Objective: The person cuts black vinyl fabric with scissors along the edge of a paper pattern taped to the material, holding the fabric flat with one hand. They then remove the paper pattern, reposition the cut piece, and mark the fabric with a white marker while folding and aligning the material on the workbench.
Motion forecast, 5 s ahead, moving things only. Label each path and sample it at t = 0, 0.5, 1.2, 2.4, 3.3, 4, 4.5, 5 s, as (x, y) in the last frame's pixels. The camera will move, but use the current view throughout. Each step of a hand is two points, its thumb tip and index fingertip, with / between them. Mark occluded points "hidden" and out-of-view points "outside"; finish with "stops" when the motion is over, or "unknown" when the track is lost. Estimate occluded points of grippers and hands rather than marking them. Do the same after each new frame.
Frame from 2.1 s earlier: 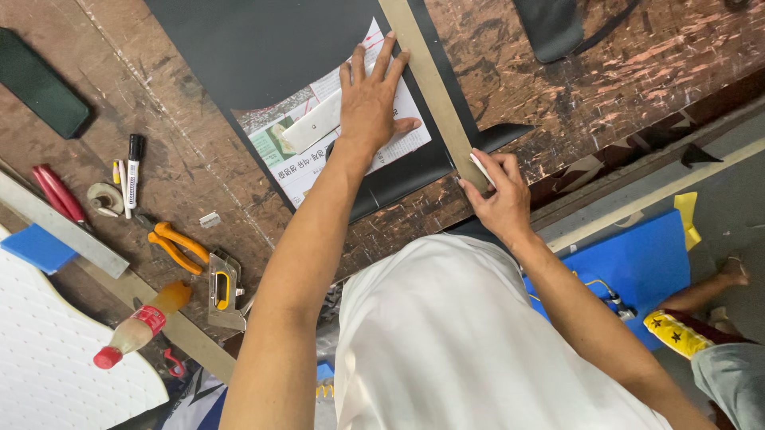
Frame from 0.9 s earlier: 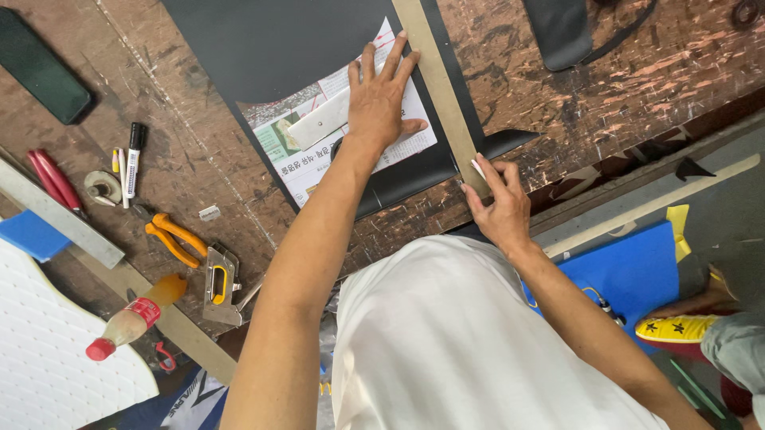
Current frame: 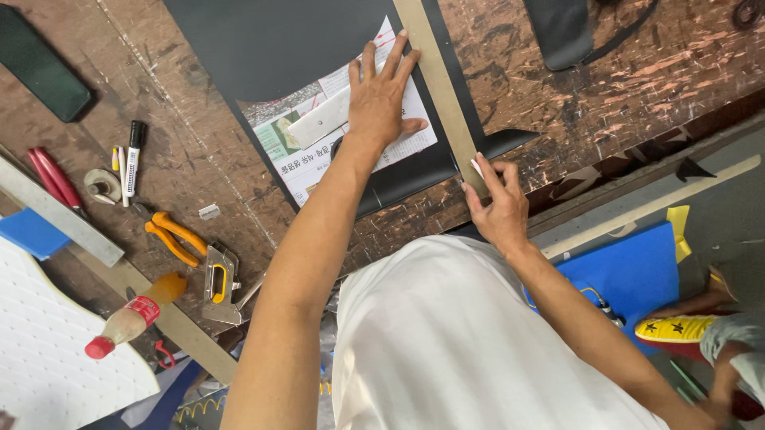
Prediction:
long tan straightedge strip: (439, 81) (418, 88) (399, 55) (460, 93) (426, 36) (456, 85) (483, 83) (531, 67)
white marking pencil: (480, 173) (462, 180) (456, 169) (485, 164) (396, 2) (514, 188) (560, 151) (695, 45)
left hand: (419, 132)/(415, 51) (402, 139)/(395, 59) (390, 124)/(383, 40) (453, 29)/(456, 9) (420, 51)/outside (452, 7)/outside (573, 266)/(581, 244) unknown
right hand: (464, 189)/(477, 154) (444, 197)/(457, 163) (435, 181)/(445, 145) (482, 165)/(475, 150) (375, 26)/outside (499, 205)/(498, 182) (522, 192)/(544, 159) (659, 91)/(673, 66)

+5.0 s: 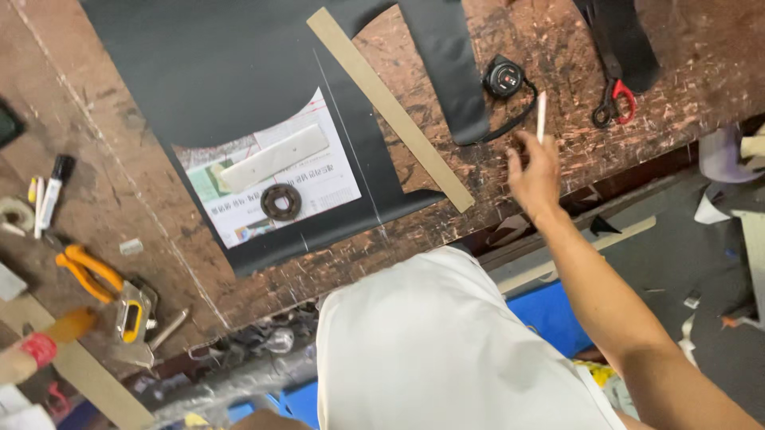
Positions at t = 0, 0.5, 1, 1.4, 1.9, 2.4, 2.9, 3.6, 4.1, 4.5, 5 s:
white marking pencil: (541, 122) (557, 113) stops
scissors with red and black handles: (608, 81) (620, 78) (626, 85) (585, 169) (426, 283) (415, 276) (407, 268) (405, 270) (401, 264) (400, 260) (396, 253)
right hand: (509, 155)/(517, 136) (613, 94)/(621, 81) (630, 117)/(648, 81) (559, 226)/(556, 195) (430, 326)/(426, 317) (402, 312)/(402, 297) (391, 308)/(396, 292) (388, 306)/(395, 295) (380, 299)/(392, 289) (379, 294)/(390, 286) (375, 286)/(386, 276)

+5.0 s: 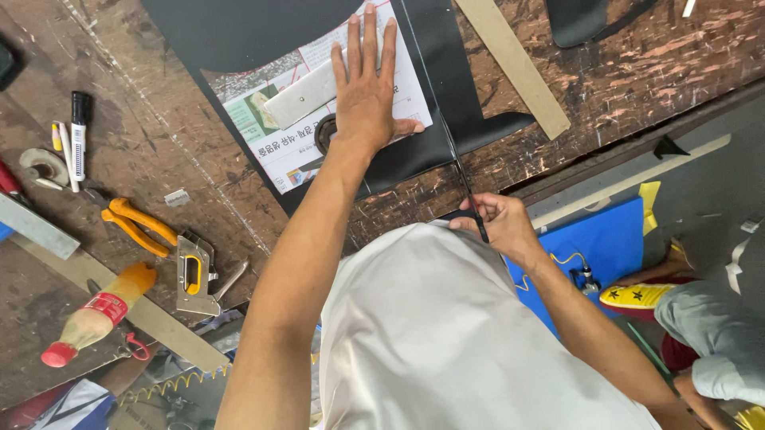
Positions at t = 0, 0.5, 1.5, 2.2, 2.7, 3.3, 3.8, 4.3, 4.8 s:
scissors with red and black handles: (465, 185) (461, 171) (448, 136) (440, 109) (433, 88) (425, 62) (418, 41) (416, 31) (416, 31)
right hand: (452, 225)/(462, 213) (445, 209)/(455, 197) (434, 177)/(439, 165) (424, 153)/(437, 144) (418, 135)/(433, 125) (410, 108)/(423, 99) (406, 90)/(420, 81) (403, 82)/(418, 73) (401, 79)/(413, 69)

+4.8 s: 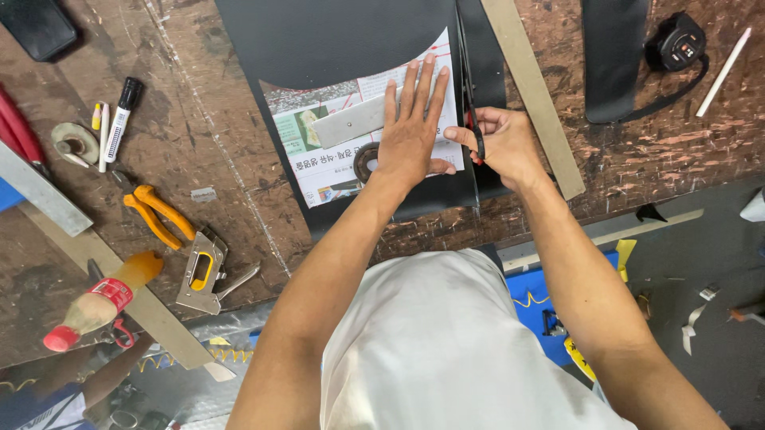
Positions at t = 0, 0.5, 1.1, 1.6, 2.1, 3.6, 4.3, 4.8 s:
scissors with red and black handles: (470, 94) (469, 94) (488, 80) outside outside outside outside outside
left hand: (449, 180)/(441, 71) (449, 179)/(441, 70) (480, 142)/(448, 56) (482, 72)/(454, 29) (475, 62)/(456, 21) stops
right hand: (448, 134)/(458, 125) (449, 133)/(457, 126) (486, 121)/(480, 124) outside outside outside outside outside

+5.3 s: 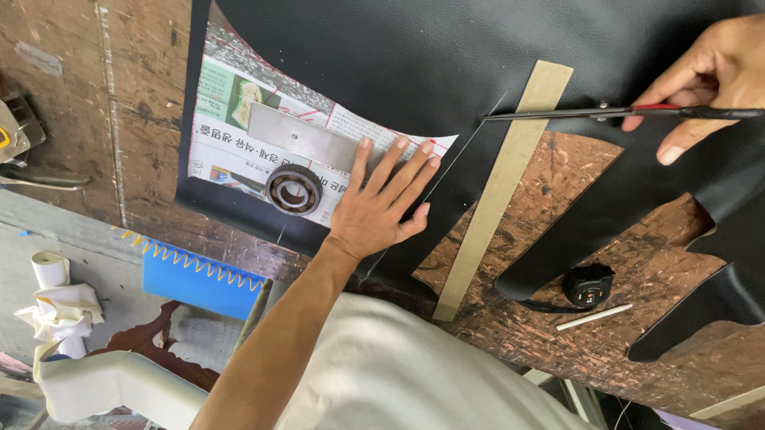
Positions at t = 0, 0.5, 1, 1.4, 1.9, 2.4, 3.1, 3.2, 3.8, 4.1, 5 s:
scissors with red and black handles: (607, 113) (600, 115) (591, 118) (587, 118) (574, 119) (568, 122) (552, 133) (551, 135) (535, 144) (517, 150) (471, 166)
left hand: (424, 202)/(437, 159) (424, 203)/(435, 161) (423, 205)/(435, 164) (423, 206)/(432, 163) (423, 208)/(430, 164) (421, 209)/(425, 165) (421, 211)/(422, 170) (421, 212)/(421, 170) (420, 214)/(419, 173) (419, 215)/(417, 174) (419, 220)/(413, 177)
right hand: (668, 156)/(644, 132) (662, 160)/(635, 132) (656, 162)/(627, 134) (650, 163)/(623, 133) (629, 165)/(605, 137) (629, 169)/(607, 139) (605, 187)/(588, 153) (600, 190)/(580, 158) (571, 205)/(565, 170) (544, 212)/(546, 175) (485, 227)/(492, 186)

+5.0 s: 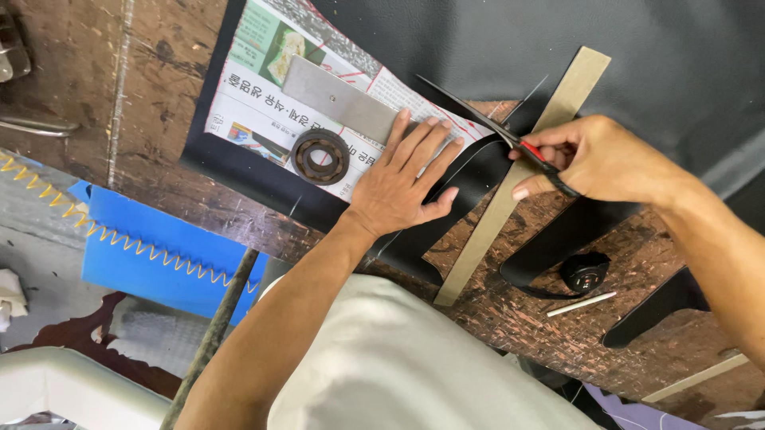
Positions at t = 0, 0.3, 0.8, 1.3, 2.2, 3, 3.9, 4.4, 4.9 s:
scissors with red and black handles: (508, 137) (501, 138) (489, 135) (475, 124) (430, 101) (402, 102) (368, 98) (352, 86) (342, 77)
left hand: (453, 188)/(458, 142) (446, 191)/(451, 144) (329, 79)/(295, 34) (335, 73)/(282, 2) (347, 75)/outside (346, 74)/outside (344, 75)/outside (343, 77)/outside (340, 76)/outside
right hand: (521, 196)/(524, 160) (510, 198)/(511, 165) (494, 195)/(497, 156) (477, 184)/(484, 141) (439, 170)/(449, 141) (401, 168)/(416, 145) (355, 169)/(375, 145) (341, 161)/(360, 139) (326, 144)/(347, 128)

